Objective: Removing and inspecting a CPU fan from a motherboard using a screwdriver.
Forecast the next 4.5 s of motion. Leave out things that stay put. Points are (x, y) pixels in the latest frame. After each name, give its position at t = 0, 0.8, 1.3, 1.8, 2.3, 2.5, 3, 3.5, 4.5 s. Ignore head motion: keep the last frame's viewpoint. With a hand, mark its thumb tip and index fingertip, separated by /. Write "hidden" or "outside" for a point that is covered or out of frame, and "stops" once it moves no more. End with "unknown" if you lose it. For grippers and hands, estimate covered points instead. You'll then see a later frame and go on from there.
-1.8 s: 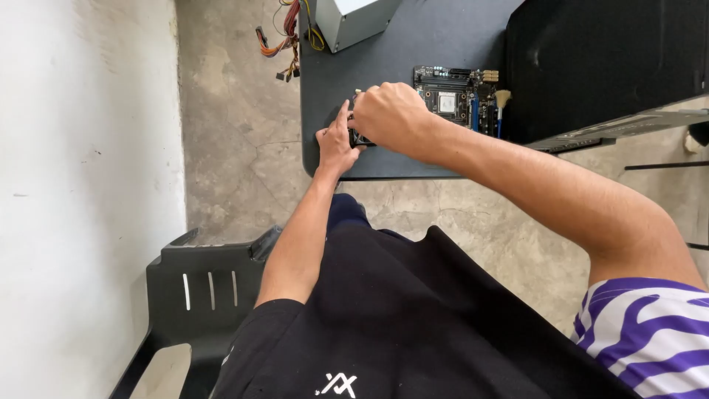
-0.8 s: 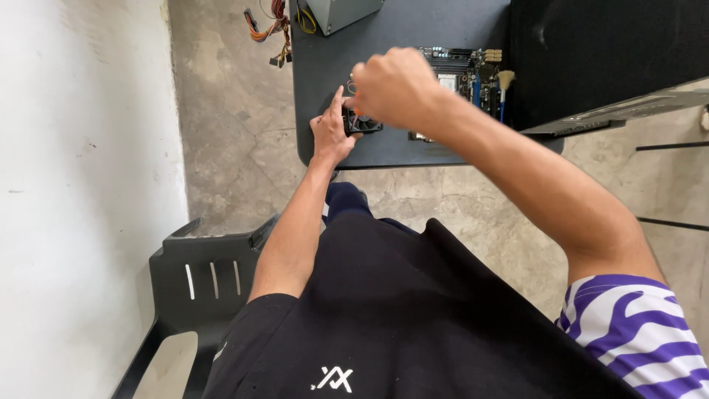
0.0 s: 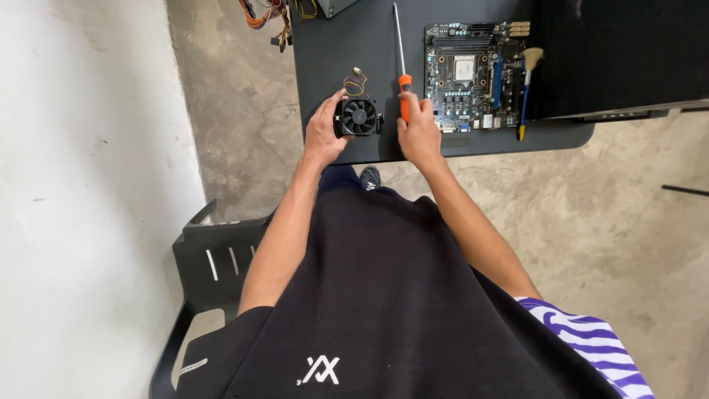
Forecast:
long orange-handled screwdriver: (403, 73) (380, 83) stops
left hand: (354, 139)/(346, 90) (333, 122)/(336, 104) (331, 115)/(336, 110) (333, 116)/(332, 109) (332, 116)/(334, 110) (331, 115)/(333, 109) (333, 116)/(336, 110) (351, 145)/(320, 68) (355, 134)/(319, 78)
right hand: (400, 122)/(400, 96) (385, 129)/(385, 112) (376, 118)/(377, 120) (382, 118)/(375, 117) (378, 124)/(378, 119) (377, 124)/(376, 117) (376, 126)/(377, 116) (398, 127)/(395, 114) outside

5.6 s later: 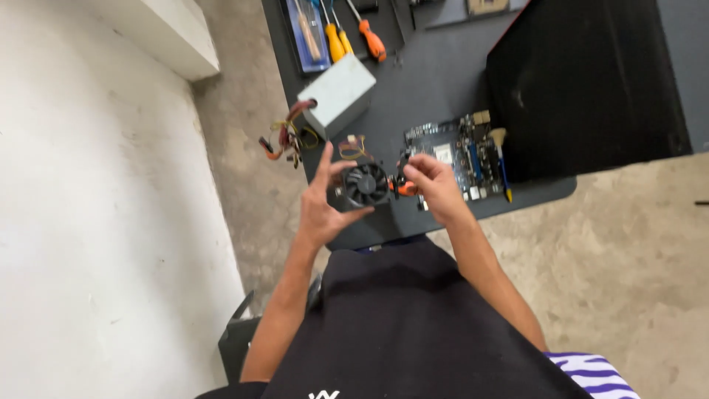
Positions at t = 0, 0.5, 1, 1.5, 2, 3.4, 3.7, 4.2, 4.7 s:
CPU cooler with black fan: (364, 185) (366, 186) (381, 185) (384, 177) (374, 173) (383, 175) (385, 179) (386, 192) (387, 199)
black plastic mounting bracket: (402, 173) (400, 185) (418, 185) (423, 174) (425, 177) (425, 182) (422, 186) (426, 194) (424, 199)
left hand: (376, 210)/(326, 143) (377, 211)/(346, 146) (382, 194)/(363, 144) (389, 191)/(364, 140) (389, 199)/(358, 134) (395, 199)/(368, 135) (396, 202)/(367, 142) (393, 207)/(368, 156) (398, 215)/(372, 167)
right hand: (405, 168)/(406, 164) (405, 185)/(399, 176) (418, 185)/(417, 169) (422, 172)/(411, 165) (431, 177)/(422, 164) (429, 179)/(427, 157) (424, 182)/(420, 162) (431, 192)/(431, 170) (424, 197)/(411, 179)

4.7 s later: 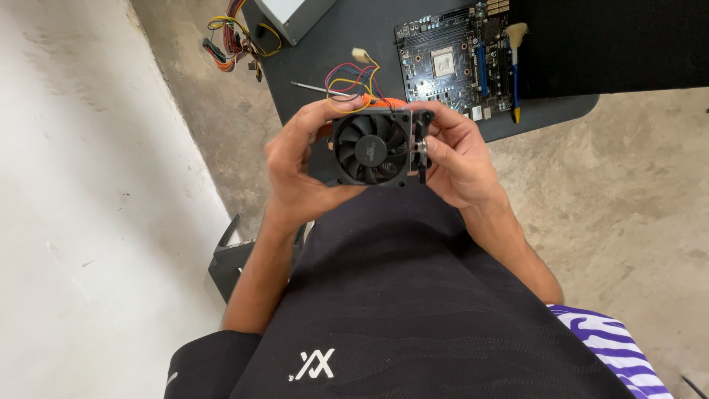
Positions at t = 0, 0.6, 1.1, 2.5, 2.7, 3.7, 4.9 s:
CPU cooler with black fan: (372, 149) (373, 151) (410, 212) (376, 198) (375, 197) (382, 214) (379, 204)
black plastic mounting bracket: (421, 139) (414, 125) (449, 187) (382, 168) (375, 165) (393, 194) (372, 184)
left hand: (387, 171)/(349, 104) (394, 172)/(340, 123) (278, 272)/(321, 140) (384, 217)/(377, 171) (374, 202)/(369, 165) (387, 233)/(383, 190) (392, 221)/(385, 167)
right hand: (422, 137)/(406, 110) (418, 116)/(383, 97) (465, 193)/(417, 170) (396, 181)/(392, 153) (387, 170)/(377, 156) (400, 194)/(395, 184) (397, 199)/(393, 189)

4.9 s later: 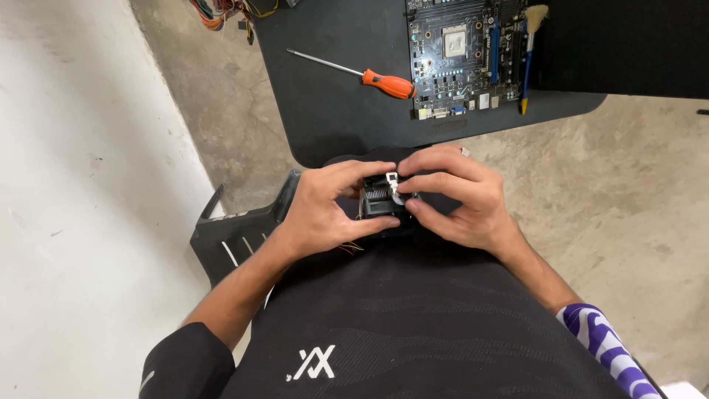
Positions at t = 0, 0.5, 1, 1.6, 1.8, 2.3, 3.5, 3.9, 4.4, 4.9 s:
CPU cooler with black fan: (384, 203) (381, 207) (382, 211) (378, 191) (378, 167) (400, 155) (377, 219) (382, 215) (386, 199) (388, 191)
black plastic mounting bracket: (379, 181) (379, 189) (384, 189) (371, 156) (369, 128) (373, 121) (330, 208) (338, 199) (337, 205) (343, 192)
left hand: (396, 221)/(394, 163) (401, 231)/(398, 179) (401, 229)/(396, 175) (376, 172)/(369, 150) (370, 150)/(360, 131) (353, 132)/(363, 131) (325, 222)/(324, 211) (331, 211)/(335, 199) (335, 212)/(337, 201) (339, 202)/(339, 186)
right hand: (404, 199)/(401, 188) (402, 202)/(405, 198) (406, 203)/(410, 207) (389, 170)/(388, 137) (414, 159)/(414, 132) (415, 155)/(427, 124) (405, 221)/(419, 178) (402, 216)/(415, 176) (410, 185)/(405, 172) (407, 175)/(408, 165)

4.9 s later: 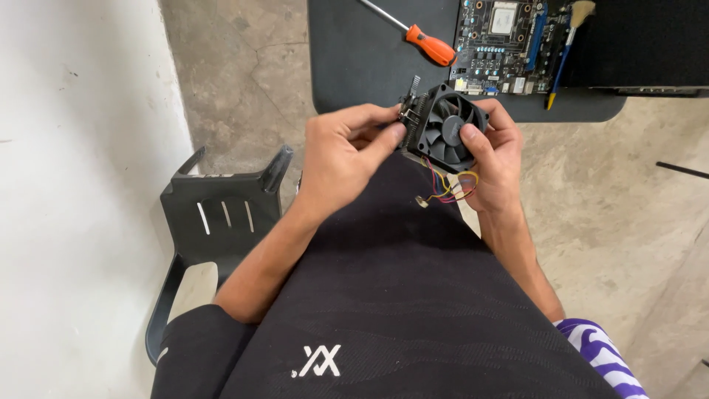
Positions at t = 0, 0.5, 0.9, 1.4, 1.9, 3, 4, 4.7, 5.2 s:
CPU cooler with black fan: (446, 130) (438, 133) (442, 130) (438, 126) (435, 128) (436, 129) (416, 92) (396, 17) outside
black plastic mounting bracket: (405, 117) (403, 108) (400, 106) (395, 109) (400, 96) (396, 106) (386, 65) (357, 4) outside
left hand: (398, 128)/(401, 110) (435, 141)/(409, 97) (439, 147)/(403, 96) (434, 135)/(400, 96) (395, 101)/(399, 106) (407, 125)/(397, 90) (406, 96)/(383, 61) (380, 21)/(361, 12) outside
right hand: (466, 119)/(463, 113) (461, 133)/(471, 108) (466, 128)/(470, 107) (464, 126)/(467, 111) (456, 128)/(461, 112) (460, 131)/(477, 105) (510, 61)/(476, 48) outside unknown

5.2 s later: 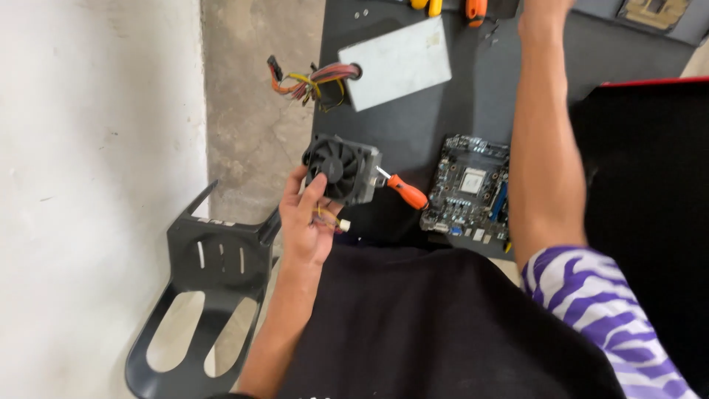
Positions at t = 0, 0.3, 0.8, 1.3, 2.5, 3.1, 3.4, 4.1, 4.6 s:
CPU cooler with black fan: (340, 171) (339, 181) (336, 241) (333, 280) (296, 292) (325, 313) (338, 320) stops
black plastic mounting bracket: (307, 158) (302, 166) (296, 220) (296, 259) (259, 274) (281, 289) (302, 293) stops
black plastic mounting bracket: hidden (432, 187) (389, 289) (382, 329) outside (392, 362) (382, 359) (384, 350) (383, 339)
left hand: (319, 184)/(313, 171) (315, 187)/(311, 168) (303, 249)/(308, 229) (300, 285)/(309, 263) (269, 299)/(276, 275) (292, 320)/(292, 292) (308, 322)/(307, 295) stops

